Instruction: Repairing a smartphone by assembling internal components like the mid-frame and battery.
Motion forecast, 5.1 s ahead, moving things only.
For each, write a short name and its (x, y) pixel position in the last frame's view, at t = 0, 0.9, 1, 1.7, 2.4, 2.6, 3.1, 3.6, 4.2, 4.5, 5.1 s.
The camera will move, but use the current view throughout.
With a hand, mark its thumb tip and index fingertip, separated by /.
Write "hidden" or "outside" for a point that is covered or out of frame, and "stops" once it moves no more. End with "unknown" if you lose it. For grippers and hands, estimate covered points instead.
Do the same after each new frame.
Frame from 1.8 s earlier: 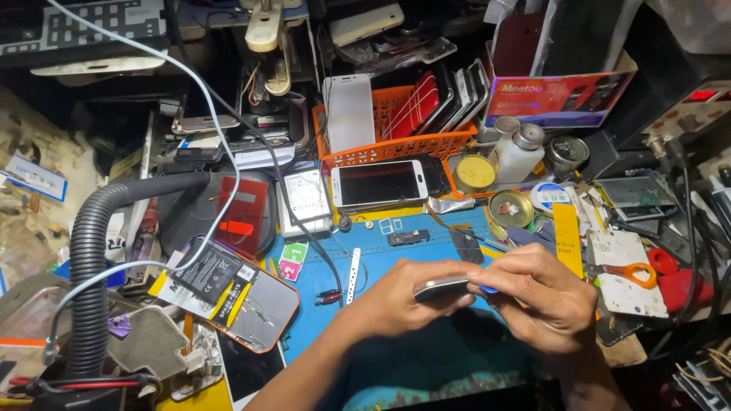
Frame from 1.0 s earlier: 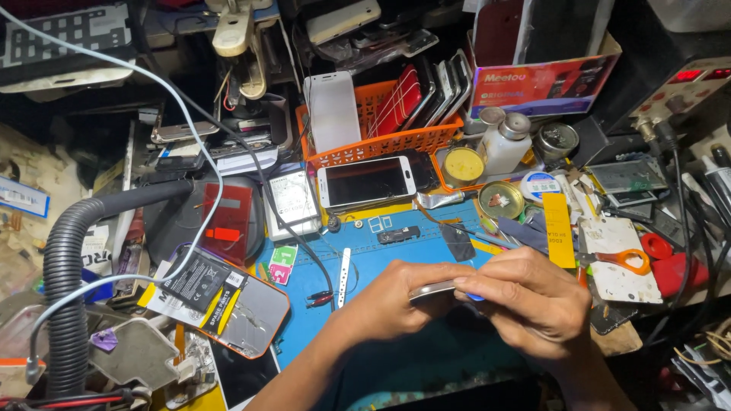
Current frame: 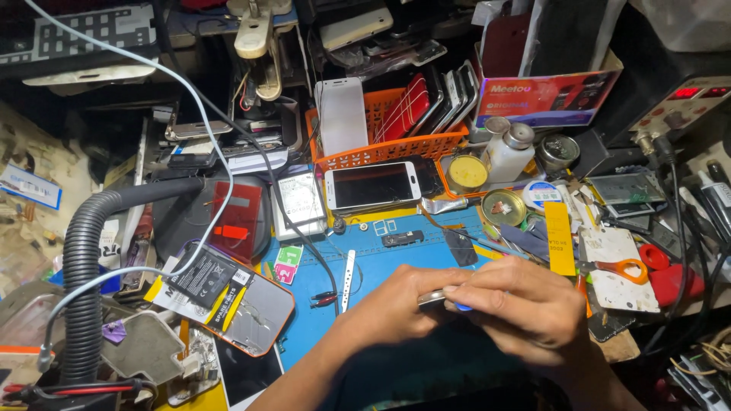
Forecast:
smartphone body with battery and blue circuit board: (436, 298) (451, 291) (457, 289) (442, 291) (444, 290) (443, 289) (439, 289) (426, 292) (421, 291) (417, 290) (412, 293)
silver phone mid-frame: (436, 300) (451, 294) (457, 292) (442, 293) (444, 293) (443, 291) (439, 292) (426, 294) (421, 293) (417, 292) (412, 295)
blue plastic pry pick: (463, 306) (513, 290) (520, 289) (502, 286) (486, 284) (489, 285) (474, 292) (467, 293) (460, 292) (453, 290) (447, 294)
left hand: (444, 309)/(482, 291) (443, 305)/(469, 292) (437, 305)/(456, 289) (416, 300)/(406, 299) (416, 300)/(406, 297) (420, 298)/(407, 297) (421, 297)/(408, 296) (410, 305)/(409, 308) (410, 302)/(386, 307) (411, 299)/(384, 309) (407, 302)/(398, 305)
right hand: (465, 310)/(450, 291) (493, 290)/(494, 279) (499, 284)/(503, 278) (477, 287)/(479, 275) (479, 289)/(477, 271) (483, 288)/(476, 272) (483, 290)/(468, 277) (475, 290)/(459, 278) (471, 289)/(454, 276) (462, 288)/(446, 274) (454, 292)/(439, 280)

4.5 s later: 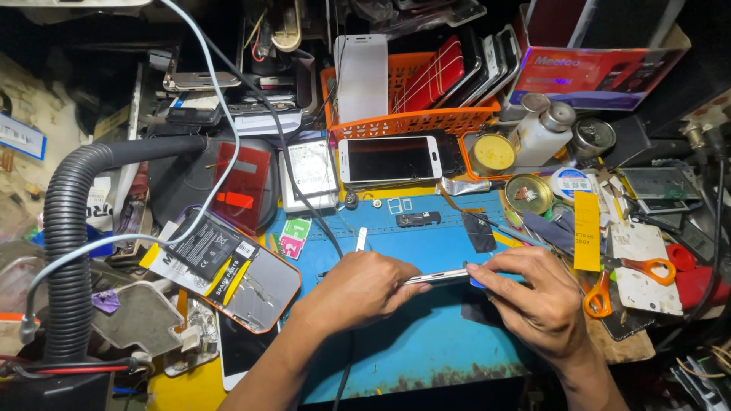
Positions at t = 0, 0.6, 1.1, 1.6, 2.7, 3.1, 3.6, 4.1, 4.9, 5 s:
smartphone body with battery and blue circuit board: (434, 277) (429, 280) (435, 276) (434, 274) (424, 277) (423, 276) (424, 276) (416, 276) stops
silver phone mid-frame: (434, 280) (429, 282) (435, 277) (434, 276) (424, 278) (424, 278) (424, 277) (416, 277) stops
blue plastic pry pick: (477, 282) (470, 286) (490, 285) (487, 280) (466, 284) (461, 284) (469, 285) (440, 284) stops
left hand: (427, 287)/(396, 294) (424, 291)/(412, 291) (428, 286)/(433, 274) (419, 287)/(426, 273) stops
right hand: (487, 280)/(472, 265) (477, 284)/(463, 271) (499, 286)/(480, 270) (497, 278)/(484, 268) (473, 278)/(462, 271) (469, 279)/(458, 272) (472, 280)/(461, 275) (446, 279)/(436, 272) (445, 286)/(435, 274) (448, 286)/(436, 275)

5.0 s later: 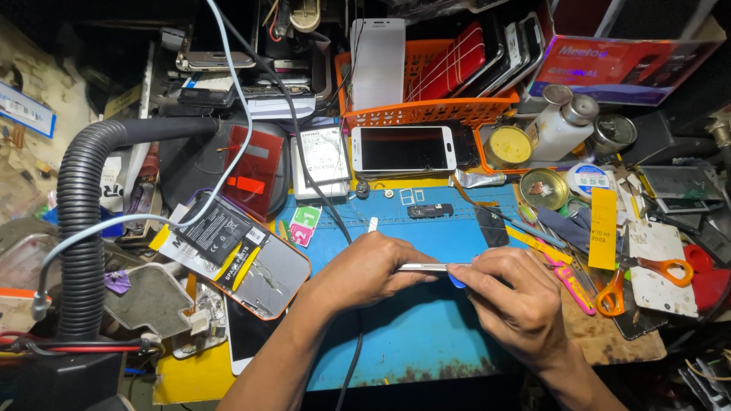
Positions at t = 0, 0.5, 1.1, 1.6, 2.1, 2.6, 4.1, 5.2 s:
blue plastic pry pick: (457, 280) (461, 277) (499, 276) (478, 276) (447, 277) (437, 277) (469, 279) (459, 283)
right hand: (465, 279)/(454, 268) (468, 275)/(458, 264) (506, 273)/(494, 262) (487, 274)/(475, 266) (452, 281)/(444, 267) (448, 278)/(432, 265) (479, 283)/(465, 269) (470, 283)/(453, 268)

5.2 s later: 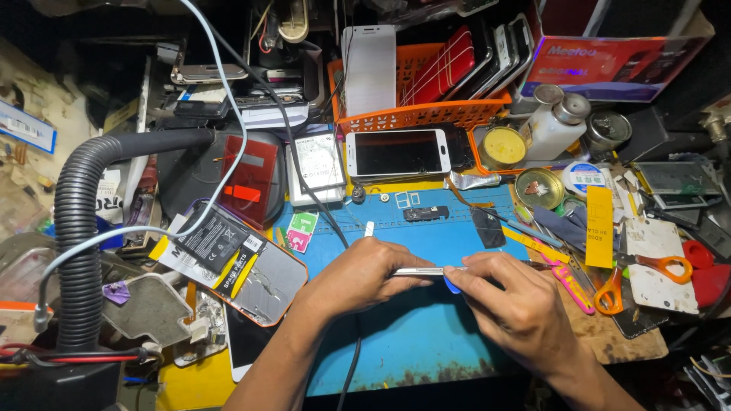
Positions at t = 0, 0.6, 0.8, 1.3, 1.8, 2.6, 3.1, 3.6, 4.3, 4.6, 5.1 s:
smartphone body with battery and blue circuit board: (426, 273) (424, 273) (423, 273) (415, 273) (405, 273) (404, 267) (427, 273) (415, 271) (426, 266) (433, 262) (446, 259)
silver phone mid-frame: (426, 274) (424, 274) (423, 275) (415, 274) (405, 274) (404, 269) (427, 275) (415, 273) (426, 270) (433, 266) (445, 266)
blue plastic pry pick: (452, 285) (449, 280) (449, 279) (434, 282) (417, 284) (420, 279) (468, 283) (448, 281) (463, 277) (486, 282) hidden
left hand: (424, 283)/(437, 272) (425, 284)/(436, 274) (423, 283)/(437, 274) (426, 286)/(436, 272) (418, 283)/(433, 269) (410, 282)/(413, 278) (445, 283)/(444, 272) (430, 280)/(436, 272) (434, 281)/(431, 269) (435, 277)/(431, 263) (429, 263)/(422, 254)
right hand: (464, 285)/(446, 270) (456, 280)/(445, 268) (457, 280)/(443, 268) (440, 283)/(429, 273) (423, 280)/(414, 272) (426, 277)/(418, 264) (455, 281)/(460, 272) (447, 273)/(441, 265) (460, 275)/(454, 266) (479, 280)/(477, 272) (506, 275)/(505, 265)

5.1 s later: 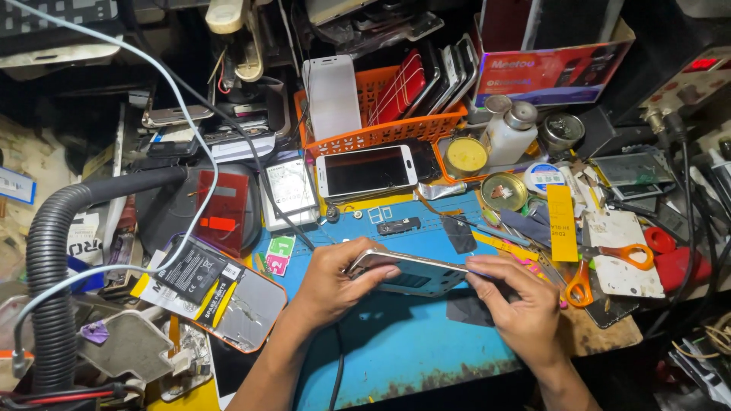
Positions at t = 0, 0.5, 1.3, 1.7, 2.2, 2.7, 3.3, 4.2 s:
smartphone body with battery and blue circuit board: (411, 267) (440, 274) (408, 255) (393, 256) (397, 267) (379, 253) (400, 262) (413, 267)
silver phone mid-frame: (411, 274) (440, 271) (410, 254) (396, 255) (401, 266) (385, 252) (406, 257) (418, 262)
blue plastic pry pick: hidden hidden hidden (474, 229) (463, 237) (453, 246) (450, 245) (446, 243)
left hand: (396, 272)/(389, 264) (418, 291)/(399, 263) (424, 284)/(385, 210) (420, 281)/(374, 193) (421, 286)/(386, 203) (401, 259)/(358, 199) (422, 293)/(390, 213) (432, 289)/(404, 229)
right hand: (471, 277)/(469, 267) (475, 237)/(469, 226) (456, 253)/(450, 235) (470, 235)/(477, 203) (452, 233)/(445, 218) (435, 252)/(430, 234) (440, 279)/(429, 244) (459, 274)/(435, 253)

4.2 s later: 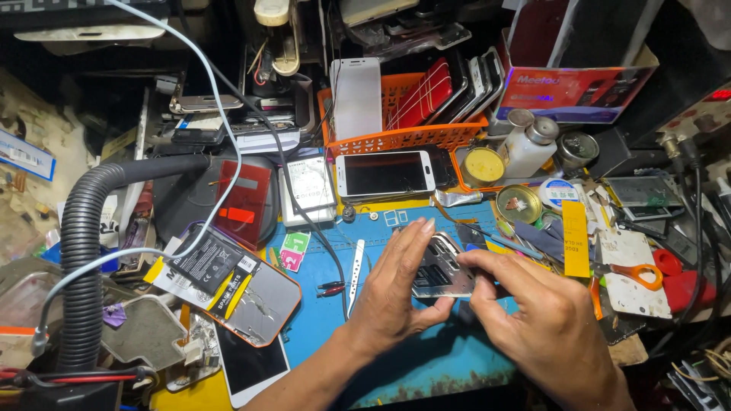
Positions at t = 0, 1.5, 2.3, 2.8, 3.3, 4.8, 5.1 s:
smartphone body with battery and blue circuit board: (436, 269) (420, 251) (299, 212) (263, 207) (271, 206) (379, 232) (383, 233)
silver phone mid-frame: (442, 265) (458, 247) (421, 227) (396, 251) (374, 254) (323, 318) (323, 318)
left hand: (450, 293)/(431, 231) (440, 289)/(409, 201) (268, 203)/(292, 165) (220, 201)/(250, 155) (228, 202)/(262, 160) (360, 224)/(385, 204) (385, 224)/(392, 230)
right hand: (485, 279)/(463, 257) (451, 287)/(452, 208) (447, 249)/(474, 196) (435, 248)/(446, 196) (412, 251)/(417, 206) (398, 263)/(390, 244) (405, 262)/(398, 247)

